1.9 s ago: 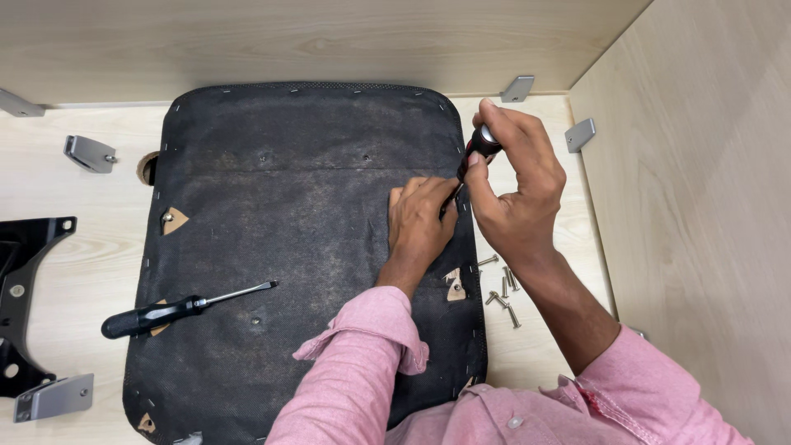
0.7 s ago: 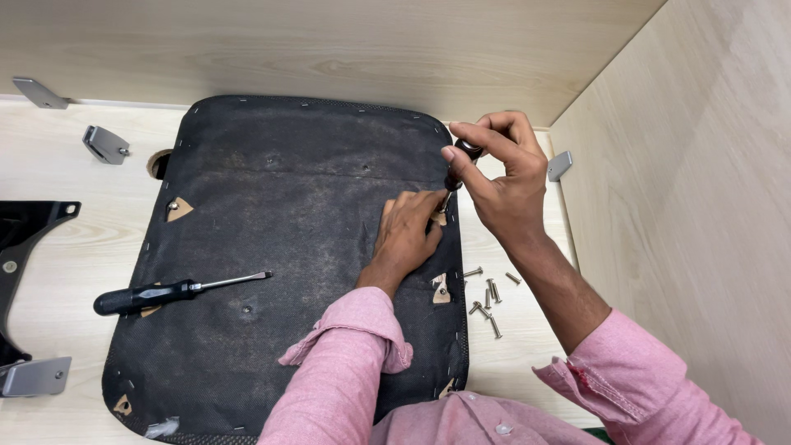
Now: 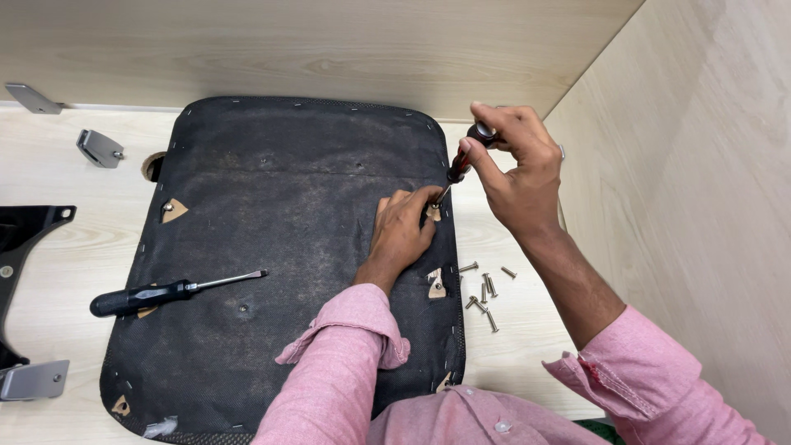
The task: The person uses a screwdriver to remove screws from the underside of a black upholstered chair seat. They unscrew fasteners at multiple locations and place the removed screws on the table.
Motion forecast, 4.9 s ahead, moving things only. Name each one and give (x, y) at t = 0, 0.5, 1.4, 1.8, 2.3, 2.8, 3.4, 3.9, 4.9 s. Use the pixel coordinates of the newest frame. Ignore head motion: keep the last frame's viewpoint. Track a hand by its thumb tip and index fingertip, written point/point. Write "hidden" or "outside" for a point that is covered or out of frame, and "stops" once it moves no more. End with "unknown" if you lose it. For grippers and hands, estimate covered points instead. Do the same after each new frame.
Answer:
left hand: (432, 220)/(438, 193) (433, 228)/(435, 187) (436, 233)/(433, 187) stops
right hand: (467, 140)/(473, 111) (454, 151)/(457, 108) (461, 148)/(451, 115) (473, 141)/(465, 113) (445, 135)/(439, 120) (460, 139)/(459, 118) (452, 145)/(456, 121) (466, 149)/(471, 112) (478, 136)/(470, 107)

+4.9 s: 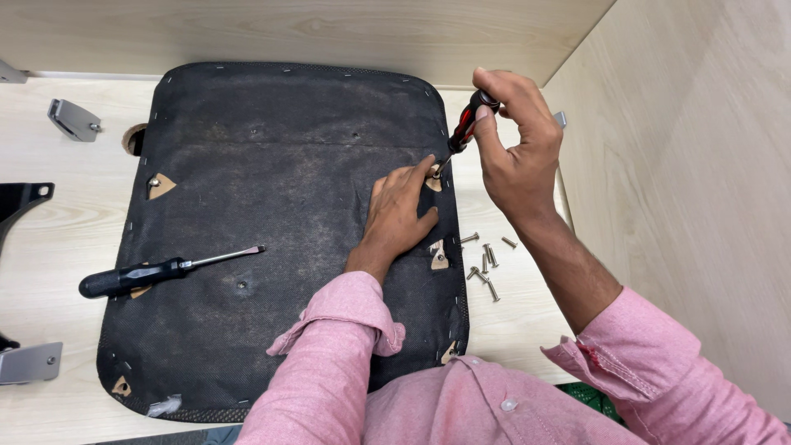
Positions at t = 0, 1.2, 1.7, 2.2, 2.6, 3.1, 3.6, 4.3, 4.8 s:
red and black screwdriver: (460, 137) (444, 144) (453, 136) (451, 138) (451, 138) (447, 139) (447, 139) (467, 133) (466, 136)
left hand: (435, 216)/(429, 158) (435, 215)/(430, 157) (433, 213)/(433, 161) (434, 215)/(425, 152) (434, 215)/(429, 158) (434, 214)/(431, 157) (434, 215)/(427, 155) (433, 211)/(429, 154) (439, 180)/(435, 171)
right hand: (483, 106)/(475, 75) (442, 120)/(446, 93) (452, 99)/(452, 77) (451, 103)/(454, 85) (447, 105)/(447, 78) (440, 110)/(438, 83) (444, 110)/(440, 82) (488, 94)/(482, 68) (474, 115)/(479, 79)

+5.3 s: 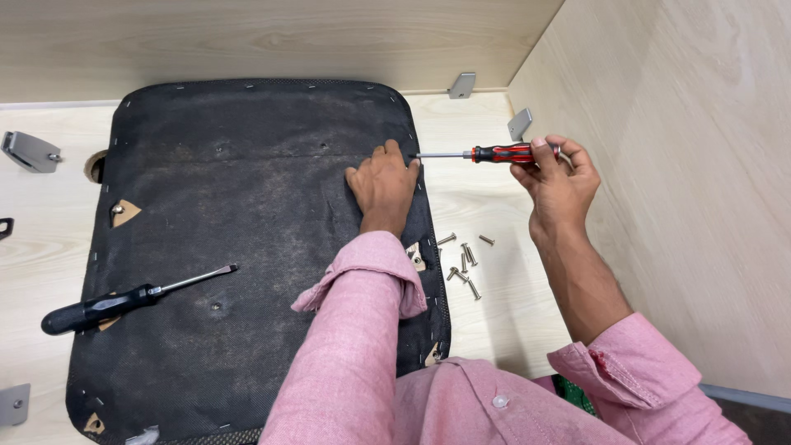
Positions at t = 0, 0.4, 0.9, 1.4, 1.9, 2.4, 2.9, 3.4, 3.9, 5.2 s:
red and black screwdriver: (480, 155) (480, 159) (460, 159) (497, 187) (510, 185) (496, 202) (492, 201) (496, 202) (490, 202) (486, 203)
left hand: (415, 163)/(393, 160) (414, 169)/(408, 157) (417, 178)/(396, 177) (419, 171)/(413, 167) (415, 178)/(393, 174) (425, 181)/(402, 185) (418, 180)/(410, 176) (420, 180)/(415, 173) (416, 184)/(415, 171) (421, 190)/(417, 175)
right hand: (538, 142)/(543, 141) (523, 180)/(517, 185) (491, 195)/(481, 184) (494, 220)/(493, 209) (501, 223)/(497, 223) (489, 237)/(483, 237) (487, 240)/(479, 236) (489, 238)/(480, 235) (485, 239)/(476, 236) (484, 241)/(476, 241)

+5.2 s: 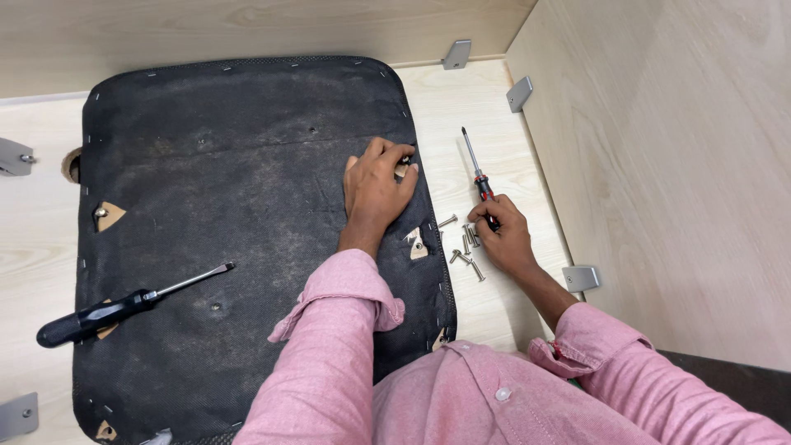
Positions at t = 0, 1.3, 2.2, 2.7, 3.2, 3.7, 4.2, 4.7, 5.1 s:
left hand: (413, 170)/(408, 155) (408, 167)/(406, 154) (419, 158)/(398, 145) (406, 164)/(401, 158) (414, 148)/(396, 143) (406, 171)/(418, 149) (420, 154)/(402, 147) (404, 164)/(409, 151) (420, 157)/(409, 157)

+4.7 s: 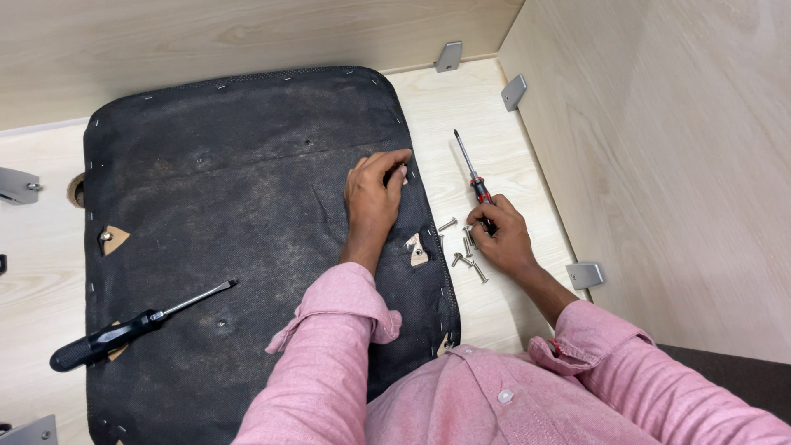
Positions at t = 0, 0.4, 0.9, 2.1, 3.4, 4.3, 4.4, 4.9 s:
left hand: (402, 170)/(405, 157) (417, 162)/(406, 162) (410, 167)/(398, 168) (421, 156)/(409, 162) (409, 169)/(397, 168) (415, 163)/(407, 157) (413, 164)/(405, 159) (412, 154)/(396, 166)

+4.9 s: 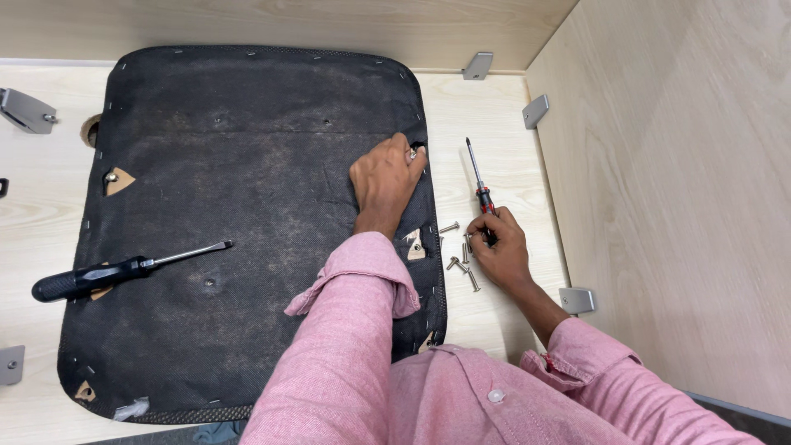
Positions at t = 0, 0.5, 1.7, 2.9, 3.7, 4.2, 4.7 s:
left hand: (421, 150)/(403, 159) (432, 147)/(407, 137) (425, 142)/(404, 141) (424, 166)/(429, 153) (428, 155)/(416, 149) (421, 155)/(412, 155) (422, 161)/(417, 151)

